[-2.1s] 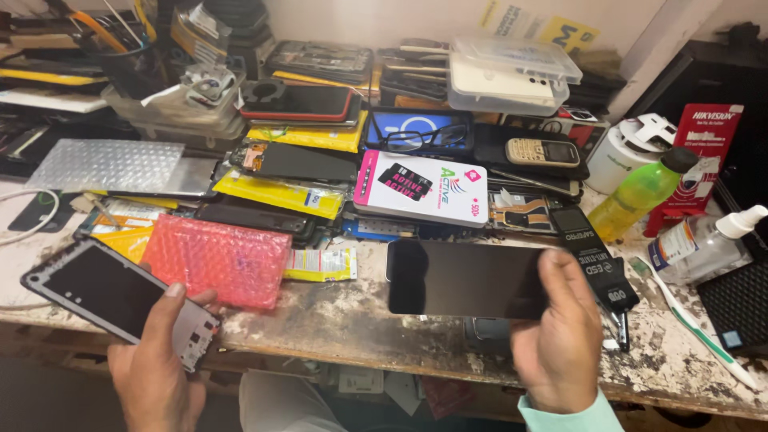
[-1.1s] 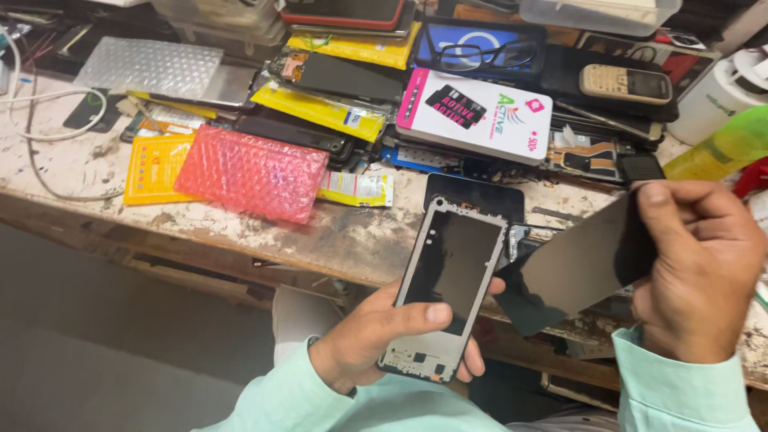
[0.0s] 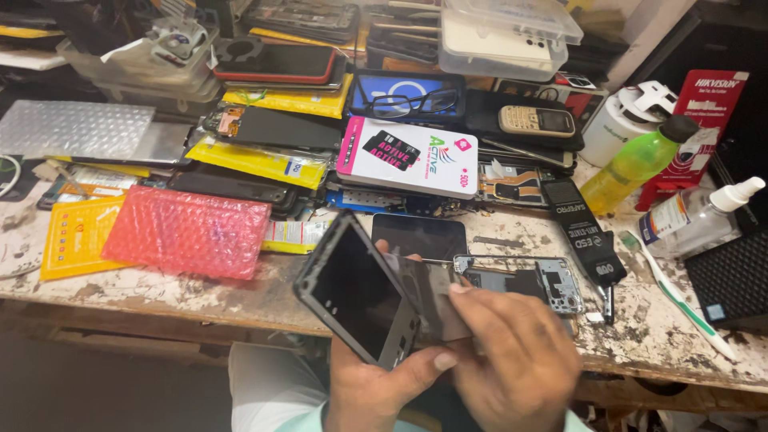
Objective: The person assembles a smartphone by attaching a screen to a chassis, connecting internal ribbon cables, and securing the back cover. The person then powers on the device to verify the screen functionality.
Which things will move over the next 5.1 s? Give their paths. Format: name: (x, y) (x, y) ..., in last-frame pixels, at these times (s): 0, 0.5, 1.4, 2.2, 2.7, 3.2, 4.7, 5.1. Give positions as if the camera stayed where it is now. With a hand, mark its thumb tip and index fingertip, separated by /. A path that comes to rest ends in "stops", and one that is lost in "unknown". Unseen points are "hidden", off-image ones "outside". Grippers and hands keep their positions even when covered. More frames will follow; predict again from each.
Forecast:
phone chassis with battery: (358, 292) (315, 264) (300, 229) (292, 230) (268, 227) (266, 227) (365, 261) (381, 297)
black phone screen panel: (430, 300) (385, 279) (373, 286) (369, 287) (346, 276) (343, 283) (433, 330) (542, 296)
small red pull tab: hidden hidden (443, 322) (436, 334) (499, 261) (444, 259) hidden hidden
left hand: (449, 355)/(383, 251) (408, 327)/(376, 249) (358, 322)/(370, 231) (353, 318)/(372, 240) (327, 306)/(351, 235) (321, 317)/(339, 233) (354, 378)/(411, 274) (322, 269)/(419, 257)
right hand: (462, 318)/(470, 290) (423, 333)/(428, 300) (462, 347)/(449, 316) (440, 345)/(448, 339) (503, 268)/(511, 258) (457, 239)/(453, 224) (509, 333)/(452, 300) (544, 336)/(493, 278)

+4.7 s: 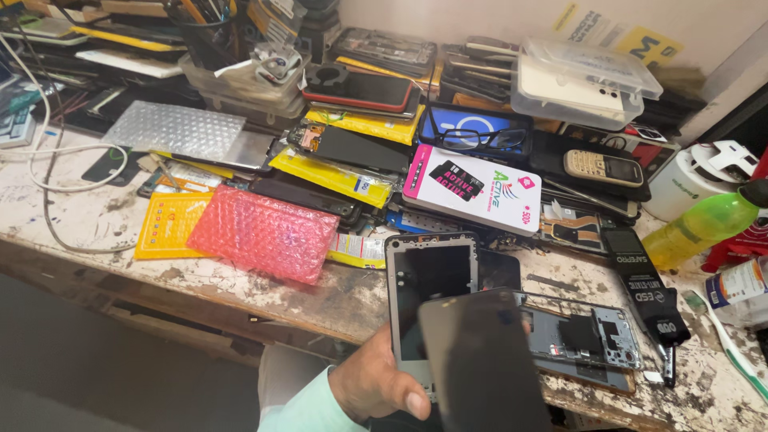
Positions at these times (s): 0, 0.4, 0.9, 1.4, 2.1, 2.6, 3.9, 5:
phone chassis with battery: (430, 288) (440, 325) (460, 327) (472, 331) (457, 333) (476, 340) (477, 348) (481, 365)
black phone screen panel: (482, 366) (604, 348) (589, 345) (553, 362) (496, 345) (484, 347) (480, 350) (481, 365)
left hand: (416, 400)/(469, 307) (387, 290)/(479, 292) (419, 298)/(486, 307) (452, 322)/(496, 315) (439, 320)/(490, 321) (431, 326)/(482, 314) (427, 328)/(471, 318) (454, 342)/(472, 325)
right hand: (563, 382)/(504, 339) (603, 390)/(550, 323) (542, 399)/(582, 327) (511, 413)/(549, 335) (490, 390)/(538, 310) (480, 388)/(532, 312) (491, 376)/(526, 323) (524, 382)/(520, 352)

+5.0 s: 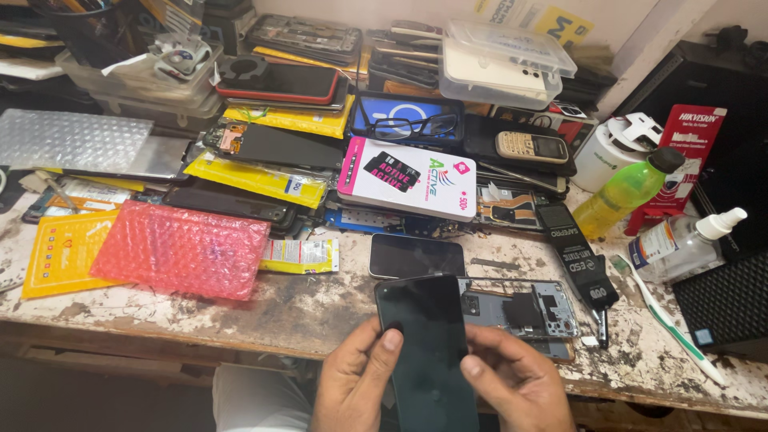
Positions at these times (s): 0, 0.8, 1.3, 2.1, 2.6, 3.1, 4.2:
phone chassis with battery: (426, 354) (423, 356) (415, 352) (400, 317) (330, 340) (340, 347) (354, 354)
black phone screen panel: (426, 354) (423, 356) (415, 352) (397, 316) hidden hidden hidden
left hand: (395, 338)/(413, 317) (394, 342)/(410, 318) (383, 333)/(400, 313) (420, 342)/(392, 270) (290, 341)/(357, 254) (305, 351)/(367, 260) (334, 374)/(376, 267)
right hand: (469, 363)/(464, 334) (462, 356)/(460, 344) (456, 371)/(455, 355) (423, 376)/(435, 346) (436, 412)/(446, 370) (416, 411)/(428, 381) (439, 407)/(441, 386)

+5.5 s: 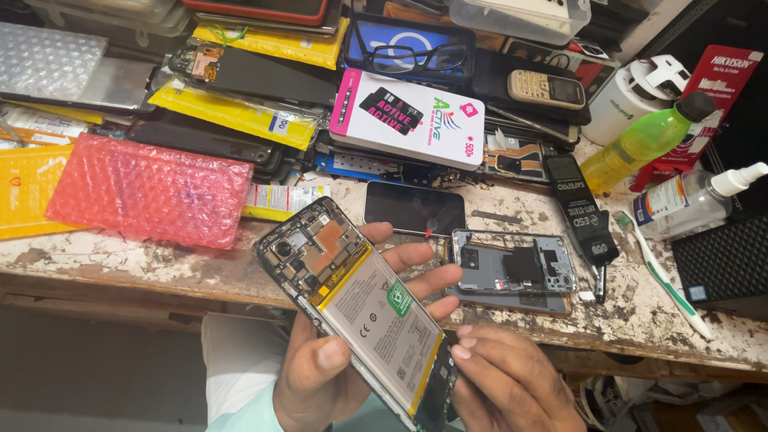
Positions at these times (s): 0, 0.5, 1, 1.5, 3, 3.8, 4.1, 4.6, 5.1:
phone chassis with battery: (360, 312) (360, 315) (367, 318) (375, 319) (414, 330) (407, 323) (409, 317) (416, 274) (430, 306)
left hand: (342, 340)/(383, 224) (346, 350)/(384, 229) (339, 335)/(391, 236) (344, 329)/(399, 241) (387, 383)/(461, 293) (381, 366)/(452, 274) (403, 343)/(441, 247) (434, 297)/(434, 206) (412, 341)/(462, 260)
right hand: (446, 372)/(457, 350) (448, 376)/(449, 349) (435, 380)/(454, 351) (445, 386)/(456, 366) (421, 382)/(441, 300) (441, 348)/(459, 296) (453, 353)/(470, 304) (419, 367)/(439, 307) (419, 371)/(435, 281)

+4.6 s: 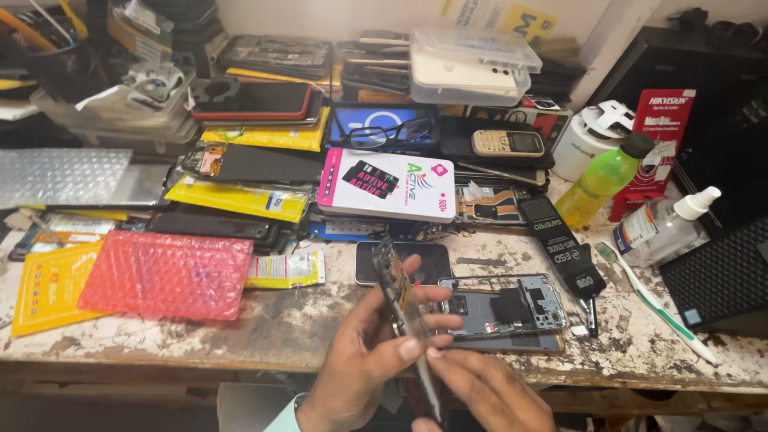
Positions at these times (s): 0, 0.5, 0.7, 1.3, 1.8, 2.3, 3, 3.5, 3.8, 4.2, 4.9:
phone chassis with battery: (406, 324) (416, 351) (405, 354) (431, 359) (436, 346) (436, 344) (438, 344) (439, 343) (435, 353) stops
black phone screen panel: hidden hidden hidden (427, 359) (436, 342) (436, 342) (437, 342) (438, 341) (434, 351) stops
left hand: (417, 342)/(416, 261) (396, 383)/(446, 307) (391, 388)/(438, 310) (436, 383)/(443, 308) (452, 395)/(437, 296) (453, 399)/(422, 286) (454, 402)/(418, 285) (454, 405)/(421, 283) (453, 390)/(443, 297) (453, 385)/(445, 302) (453, 386)/(446, 308)
right hand: (419, 415)/(431, 354) (408, 412)/(417, 328) (407, 425)/(415, 336) (451, 359)/(446, 305) (474, 375)/(472, 315) (472, 370)/(470, 313) (474, 373)/(472, 314) (477, 374)/(478, 314) (477, 365)/(478, 309) (477, 357)/(467, 309) (477, 360)/(470, 310)

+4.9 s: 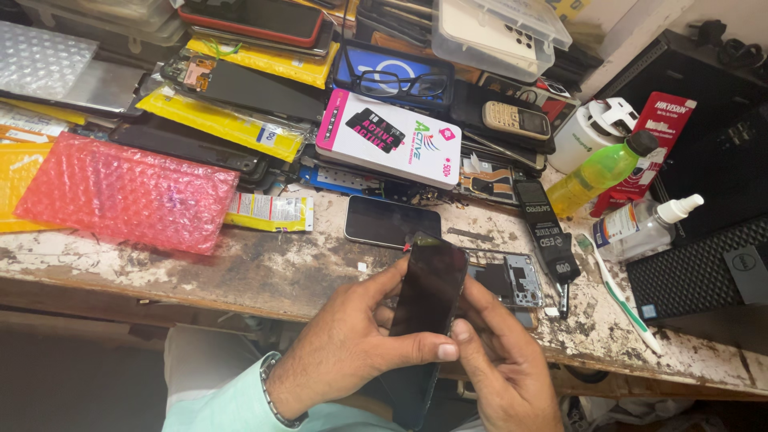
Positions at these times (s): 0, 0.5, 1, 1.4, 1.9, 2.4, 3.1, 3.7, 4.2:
phone chassis with battery: (422, 322) (420, 321) (420, 321) (420, 321) (424, 321) (432, 320) (441, 321) stops
black phone screen panel: (421, 319) (419, 318) (419, 319) (419, 318) (423, 318) (431, 318) (440, 319) stops
left hand: (447, 353)/(440, 274) (443, 352)/(439, 275) (442, 353)/(438, 278) (442, 354)/(439, 276) (445, 359)/(441, 275) (456, 363)/(448, 285) (470, 368)/(458, 289) (475, 368)/(462, 292) (476, 367)/(463, 293)
right hand: (460, 329)/(459, 280) (460, 330)/(463, 280) (458, 330)/(460, 279) (458, 329)/(459, 278) (465, 330)/(471, 283) (472, 332)/(478, 287) (475, 333)/(476, 286) (475, 336)/(477, 289) (476, 337)/(479, 292)

